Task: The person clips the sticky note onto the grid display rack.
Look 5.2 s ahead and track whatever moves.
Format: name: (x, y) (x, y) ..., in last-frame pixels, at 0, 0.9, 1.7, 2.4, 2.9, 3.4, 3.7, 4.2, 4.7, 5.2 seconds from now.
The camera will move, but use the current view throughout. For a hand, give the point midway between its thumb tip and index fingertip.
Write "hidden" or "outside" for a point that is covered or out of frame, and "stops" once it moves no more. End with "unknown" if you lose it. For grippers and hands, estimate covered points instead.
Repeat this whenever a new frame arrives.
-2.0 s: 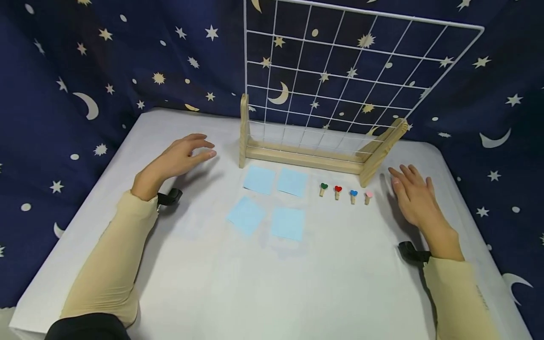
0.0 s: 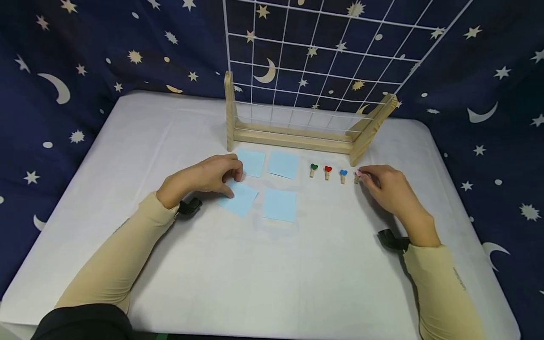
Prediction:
light blue sticky note: (239, 198) (238, 199) (242, 193) (249, 166) (248, 139) (252, 121) (256, 117) stops
pink heart wooden clip: (357, 177) (356, 177) (354, 174) (326, 167) (295, 137) (281, 117) (273, 110) (269, 107) stops
left hand: (243, 190) (243, 185) (246, 177) (248, 157) (248, 133) (251, 113) (252, 105) stops
right hand: (371, 173) (367, 176) (365, 170) (336, 162) (306, 131) (293, 109) (285, 102) (278, 99) stops

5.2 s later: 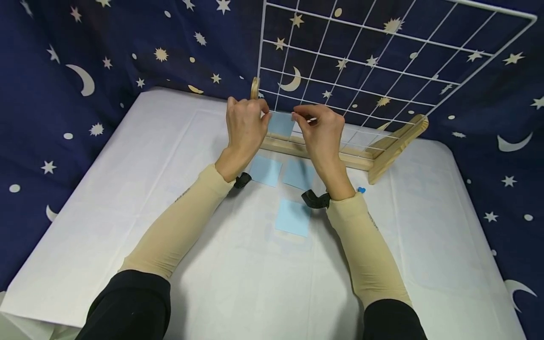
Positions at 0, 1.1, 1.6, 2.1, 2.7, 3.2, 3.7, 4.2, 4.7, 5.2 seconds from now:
light blue sticky note: (280, 124) (295, 127) stops
light blue sticky note: (265, 170) (265, 170) (265, 170) (265, 170) (265, 170) (265, 170) (269, 172) (272, 163) (285, 146) (298, 138)
blue heart wooden clip: (361, 191) (361, 191) (361, 191) (361, 191) (361, 191) (362, 192) (366, 189) (369, 183) (361, 171) (350, 143)
left hand: (279, 111) (272, 137) (270, 151) (268, 157) (267, 157) (266, 156) (266, 153) (268, 145) (279, 136) (291, 131)
right hand: (303, 108) (323, 121) (347, 145) (374, 170) (375, 184) (373, 190) (377, 189) (379, 181) (377, 169) (366, 142)

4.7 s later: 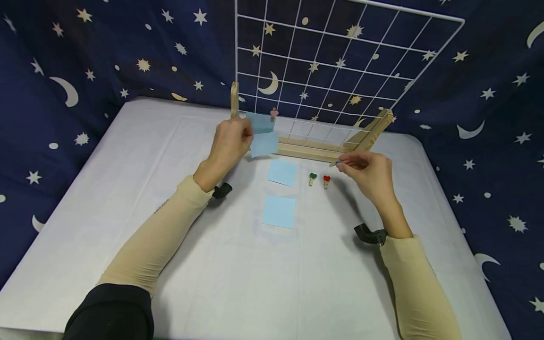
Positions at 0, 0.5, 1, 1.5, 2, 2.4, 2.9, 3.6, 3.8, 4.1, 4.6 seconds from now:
light blue sticky note: (264, 144) (275, 136) (285, 136) (297, 134) stops
blue heart wooden clip: (336, 163) (324, 139) (316, 127) (316, 123) stops
left hand: (259, 135) (270, 131) (284, 127) (295, 124) (294, 123) (295, 123) (294, 123) (291, 120) (291, 128) (288, 143) (290, 156)
right hand: (350, 161) (338, 137) (331, 124) (328, 120) (324, 119) (323, 119) (322, 116) (331, 113) (333, 115) (332, 121) (337, 143)

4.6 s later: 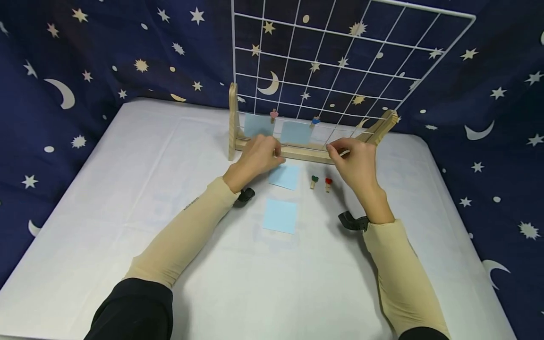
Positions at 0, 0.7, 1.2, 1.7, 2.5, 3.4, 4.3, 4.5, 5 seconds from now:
light blue sticky note: (284, 176) (284, 176) (284, 178) (286, 178) (284, 181) (288, 169) (312, 156) (320, 153) (335, 145)
red heart wooden clip: (328, 183) (328, 183) (328, 183) (330, 184) (332, 181) (331, 180) (361, 137) (357, 133) (357, 132)
left hand: (291, 158) (289, 172) (288, 174) (288, 175) (288, 166) (289, 154) (315, 145) (324, 142) (337, 134)
right hand: (339, 145) (338, 176) (336, 181) (337, 184) (340, 180) (341, 178) (374, 132) (371, 127) (371, 125)

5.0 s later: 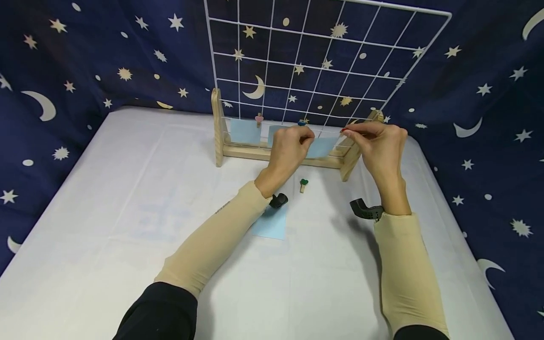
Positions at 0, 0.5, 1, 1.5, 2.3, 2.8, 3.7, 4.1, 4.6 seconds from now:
left hand: (323, 137) (324, 132) (325, 130) (319, 130) (293, 158) (281, 177) (270, 210) (268, 215) (268, 217)
right hand: (355, 126) (349, 126) (349, 124) (352, 125) (330, 158) (323, 175) (319, 188) (316, 182) (311, 183)

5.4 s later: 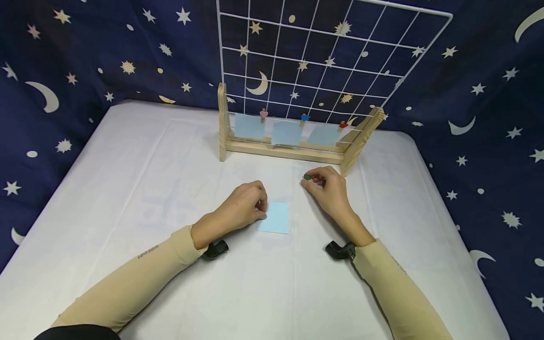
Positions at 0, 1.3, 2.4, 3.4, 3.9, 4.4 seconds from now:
light blue sticky note: (274, 217) (274, 218) (272, 209) (279, 143) (275, 123) (280, 106)
green heart wooden clip: (306, 178) (307, 179) (304, 179) (312, 127) (319, 103) (308, 90)
left hand: (273, 217) (274, 206) (272, 194) (276, 135) (278, 107) (279, 89)
right hand: (314, 179) (314, 179) (314, 176) (328, 124) (335, 97) (325, 83)

